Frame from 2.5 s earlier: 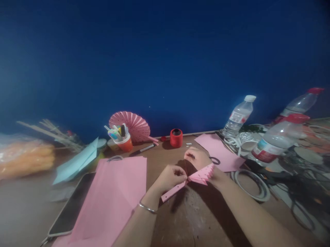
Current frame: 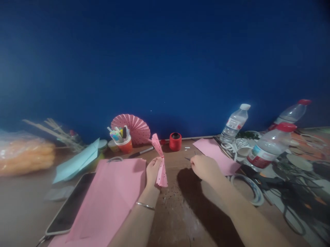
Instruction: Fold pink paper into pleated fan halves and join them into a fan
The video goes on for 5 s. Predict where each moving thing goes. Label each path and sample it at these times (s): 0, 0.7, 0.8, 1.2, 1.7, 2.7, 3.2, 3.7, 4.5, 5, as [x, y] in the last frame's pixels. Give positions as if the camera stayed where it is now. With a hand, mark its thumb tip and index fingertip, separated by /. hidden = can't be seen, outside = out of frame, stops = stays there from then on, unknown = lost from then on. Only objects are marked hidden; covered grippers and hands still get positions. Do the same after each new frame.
pleated pink paper tied with red thread: [162, 159] [175, 165] [176, 164] [177, 164] [177, 164] [173, 163] [177, 164] [178, 164] [178, 164] [176, 165]
left hand: [163, 159]/[162, 160] [175, 163]/[174, 165] [175, 163]/[175, 165] [175, 163]/[175, 162] [175, 163]/[175, 164] [173, 162]/[171, 164] [177, 164]/[175, 165] [166, 160]/[166, 161] [175, 162]/[176, 165] [173, 163]/[174, 166]
right hand: [197, 164]/[195, 167] [177, 162]/[177, 164] [178, 162]/[178, 165] [178, 161]/[179, 165] [178, 161]/[180, 165] [179, 162]/[179, 164] [179, 162]/[180, 165] [179, 162]/[180, 165] [180, 163]/[179, 165] [179, 164]/[179, 167]

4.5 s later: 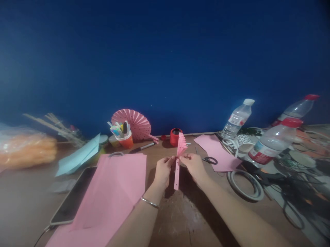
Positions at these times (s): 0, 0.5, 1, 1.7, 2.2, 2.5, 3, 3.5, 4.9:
pleated pink paper tied with red thread: [178, 159] [176, 161] [173, 161] [174, 163] [176, 166] [182, 170] [181, 168] [179, 177] [183, 178]
left hand: [175, 157]/[176, 161] [174, 158]/[174, 161] [173, 157]/[172, 162] [175, 158]/[175, 161] [178, 159]/[178, 163] [182, 167]/[181, 169] [179, 163]/[178, 166] [177, 172]/[180, 175] [181, 173]/[183, 174]

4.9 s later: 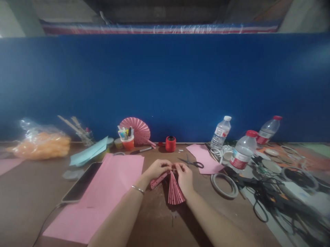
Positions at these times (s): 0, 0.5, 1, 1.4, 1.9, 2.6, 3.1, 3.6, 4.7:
pleated pink paper tied with red thread: [172, 173] [175, 172] [177, 173] [178, 174] [178, 174] [177, 176] [177, 176] [173, 173] [173, 173]
left hand: [170, 169]/[172, 171] [174, 164]/[175, 165] [175, 169]/[176, 171] [177, 170]/[178, 171] [178, 170]/[177, 170] [177, 171]/[176, 172] [178, 171]/[178, 171] [172, 168]/[173, 169] [171, 167]/[172, 169]
right hand: [176, 165]/[174, 166] [180, 160]/[178, 161] [179, 162]/[176, 163] [179, 163]/[176, 162] [178, 163]/[175, 163] [175, 165]/[173, 165] [175, 165]/[173, 165] [175, 169]/[174, 167] [177, 168]/[174, 169]

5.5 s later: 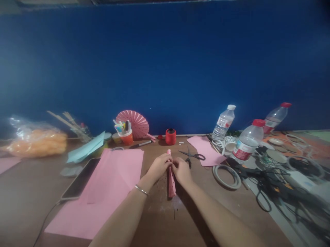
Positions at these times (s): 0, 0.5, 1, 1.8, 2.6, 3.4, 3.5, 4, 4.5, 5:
right hand: [173, 163]/[170, 164] [172, 165]/[170, 165] [172, 165]/[170, 166] [172, 166]/[171, 168] [174, 164]/[172, 165] [174, 163]/[173, 165] [175, 163]/[173, 165] [174, 163]/[171, 163] [174, 163]/[173, 166] [178, 160]/[175, 160]

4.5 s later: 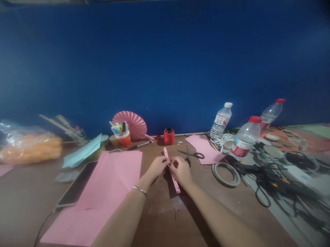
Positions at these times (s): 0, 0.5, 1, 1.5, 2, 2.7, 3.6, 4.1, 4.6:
right hand: [173, 164]/[172, 166] [177, 160]/[175, 160] [175, 162]/[173, 165] [177, 162]/[175, 166] [173, 160]/[174, 163] [174, 156]/[174, 160] [174, 158]/[174, 162] [173, 157]/[174, 162] [173, 156]/[171, 158]

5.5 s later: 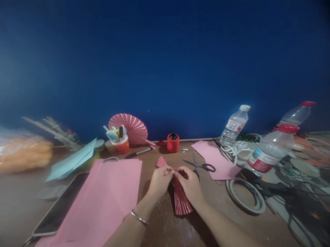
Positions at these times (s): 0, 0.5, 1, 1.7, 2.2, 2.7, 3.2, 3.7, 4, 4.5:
pleated pink paper tied with red thread: [174, 178] [176, 179] [180, 174] [177, 180] [175, 187] [175, 185] [175, 189] [173, 191] stops
left hand: [172, 173]/[174, 175] [174, 174]/[176, 176] [176, 172]/[176, 174] [171, 177]/[171, 181] [166, 169]/[168, 172] [166, 168]/[167, 172] [170, 170]/[169, 172] stops
right hand: [175, 173]/[176, 175] [179, 172]/[178, 174] [183, 168]/[183, 171] [177, 173]/[175, 175] [173, 181]/[171, 184] [176, 176]/[174, 179] [173, 179]/[173, 183] [173, 185]/[171, 185] [172, 184]/[172, 176] [172, 183]/[168, 181]

